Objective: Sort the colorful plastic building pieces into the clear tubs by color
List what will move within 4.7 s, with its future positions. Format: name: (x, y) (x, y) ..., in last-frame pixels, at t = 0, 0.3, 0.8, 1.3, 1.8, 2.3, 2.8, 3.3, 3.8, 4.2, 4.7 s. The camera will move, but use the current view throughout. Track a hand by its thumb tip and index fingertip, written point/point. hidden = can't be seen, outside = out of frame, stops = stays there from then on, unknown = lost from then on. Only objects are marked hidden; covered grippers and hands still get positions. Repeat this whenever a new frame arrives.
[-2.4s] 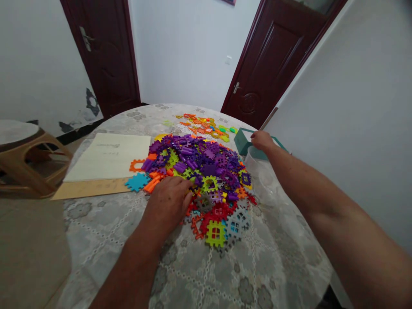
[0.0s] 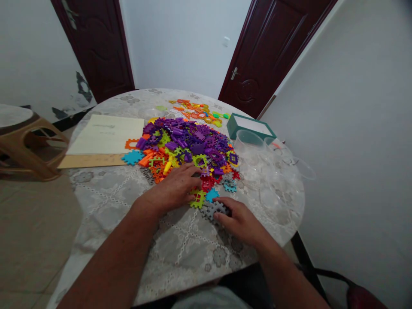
bunch of gray gear pieces: (215, 211) (212, 212) (208, 211) (218, 211) (291, 186) (279, 189) (274, 195) (270, 200) stops
left hand: (193, 196)/(199, 193) (191, 192)/(196, 191) (190, 190)/(196, 188) (191, 189)/(195, 187) (193, 187)/(194, 186) (193, 186)/(192, 185) (191, 178)/(194, 180) (191, 177)/(193, 178) (192, 175)/(198, 172) (192, 174)/(199, 171) (193, 173)/(197, 167)
right hand: (216, 215)/(212, 204) (212, 217)/(215, 210) (209, 217)/(211, 211) (218, 218)/(219, 212) (292, 190)/(291, 184) (288, 190)/(283, 184) (260, 190)/(254, 183) (225, 183)/(227, 180) (232, 179)/(230, 180) (228, 182)/(228, 176) (230, 181)/(230, 174)

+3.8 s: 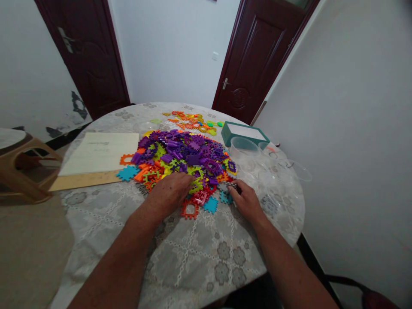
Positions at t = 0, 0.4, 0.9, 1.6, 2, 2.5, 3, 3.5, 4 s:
gray gear piece: (226, 187) (225, 188) (227, 187) (279, 192) hidden hidden hidden hidden hidden
lime green square gear piece: (196, 173) (196, 173) (196, 173) (196, 173) (196, 173) (198, 176) (194, 176) (215, 170) (254, 163)
left hand: (189, 186)/(195, 183) (189, 186)/(196, 182) (189, 185)/(194, 178) (183, 182)/(187, 181) (186, 184)/(190, 180) (180, 179)/(184, 176) (176, 192)/(180, 184) (178, 189)/(179, 190) (183, 181)/(182, 182)
right hand: (229, 187)/(228, 189) (226, 190)/(226, 184) (227, 190)/(227, 182) (281, 196)/(281, 192) (245, 188)/(241, 184) (203, 175)/(201, 176) (198, 179)/(199, 175) (213, 173)/(214, 174) (259, 165)/(254, 162)

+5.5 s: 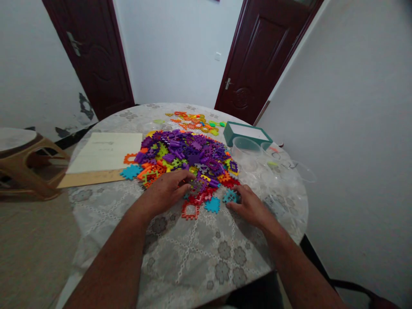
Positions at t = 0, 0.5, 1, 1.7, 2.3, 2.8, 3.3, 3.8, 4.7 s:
blue square gear pieces: (230, 197) (217, 202) (214, 204) (229, 214) (304, 167) (288, 176) stops
bunch of purple plastic pieces: hidden hidden hidden (215, 181) (215, 181) (215, 181) (215, 181) (210, 186) (198, 192)
left hand: (189, 185)/(195, 181) (189, 184)/(194, 180) (187, 185)/(193, 180) (189, 181)/(190, 177) (188, 173)/(187, 171) (186, 174)/(186, 170) (184, 172)/(186, 168) (182, 175)/(187, 168) (180, 177)/(185, 167)
right hand: (230, 203)/(230, 193) (222, 202)/(222, 203) (217, 210)/(213, 195) (233, 220)/(233, 221) (308, 170)/(307, 165) (318, 172)/(309, 167) (235, 195)/(227, 187) (212, 191)/(210, 186) (202, 196)/(199, 185)

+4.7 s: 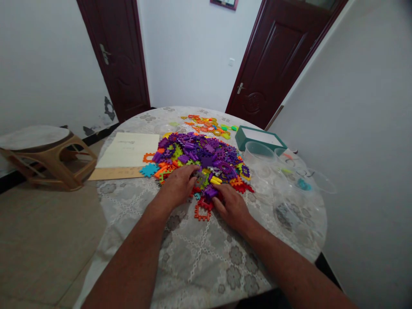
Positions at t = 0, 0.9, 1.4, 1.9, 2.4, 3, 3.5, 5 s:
bunch of purple plastic pieces: (211, 193) (213, 191) (215, 191) (220, 190) (243, 182) (251, 135) hidden hidden
bunch of red gear pieces: (206, 203) (206, 203) (206, 203) (206, 203) (206, 203) (206, 203) (206, 203) (217, 197)
left hand: (194, 177)/(199, 168) (208, 193)/(209, 194) (207, 192)/(209, 193) (203, 189)/(210, 192) (199, 182)/(207, 172) (191, 171)/(194, 163) (188, 170)/(192, 162) (192, 177)/(200, 165)
right hand: (214, 197)/(211, 186) (216, 196)/(215, 189) (216, 195)/(214, 191) (222, 194)/(220, 184) (248, 184)/(241, 179) (255, 136)/(252, 133) (246, 135)/(242, 133) (226, 194)/(225, 187)

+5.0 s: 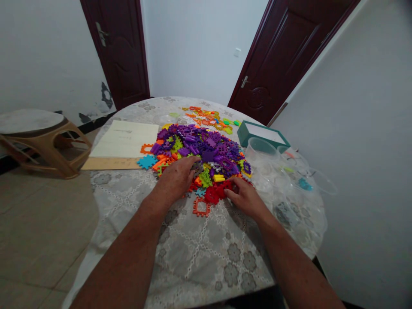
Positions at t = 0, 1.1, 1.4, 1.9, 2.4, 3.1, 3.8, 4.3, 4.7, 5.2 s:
bunch of red gear pieces: (216, 193) (212, 198) (219, 197) (210, 202) (209, 202) (206, 208) (218, 188) (219, 184) (220, 179) (220, 187)
left hand: (192, 171)/(201, 160) (193, 171)/(201, 160) (193, 172)/(202, 161) (193, 172)/(201, 161) (193, 172)/(201, 160) (193, 172)/(204, 161) (204, 185)/(213, 186) (213, 180)/(215, 181) (215, 185)/(214, 181) (218, 182)/(213, 186)
right hand: (226, 190)/(225, 183) (219, 200)/(215, 179) (223, 199)/(220, 195) (215, 205)/(211, 198) (212, 205)/(208, 194) (211, 214)/(210, 205) (223, 195)/(224, 189) (228, 192)/(225, 190) (226, 185)/(226, 180) (220, 191)/(218, 179)

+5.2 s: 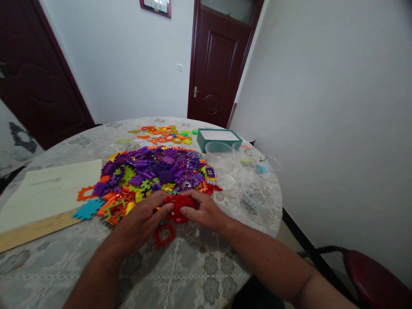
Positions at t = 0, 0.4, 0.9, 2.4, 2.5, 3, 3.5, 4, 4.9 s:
bunch of red gear pieces: (180, 207) (181, 205) (228, 166) (225, 181) stops
yellow ridged plastic piece: (183, 199) (183, 199) (183, 199) (184, 199) (183, 199) (183, 197) (194, 180) (219, 157) (210, 163)
left hand: (174, 204)/(173, 209) (176, 207)/(175, 211) (163, 202)/(168, 188) (156, 199)/(160, 190) (156, 199)/(159, 190) (153, 200)/(159, 189) (152, 200)/(158, 187) (153, 201)/(158, 193) (153, 198)/(156, 190)
right hand: (180, 212)/(177, 200) (181, 214)/(181, 204) (231, 169)/(230, 165) (186, 203)/(185, 199) (186, 201)/(187, 201) (187, 201)/(185, 196) (199, 184)/(199, 185) (223, 155)/(221, 155) (215, 157)/(212, 159)

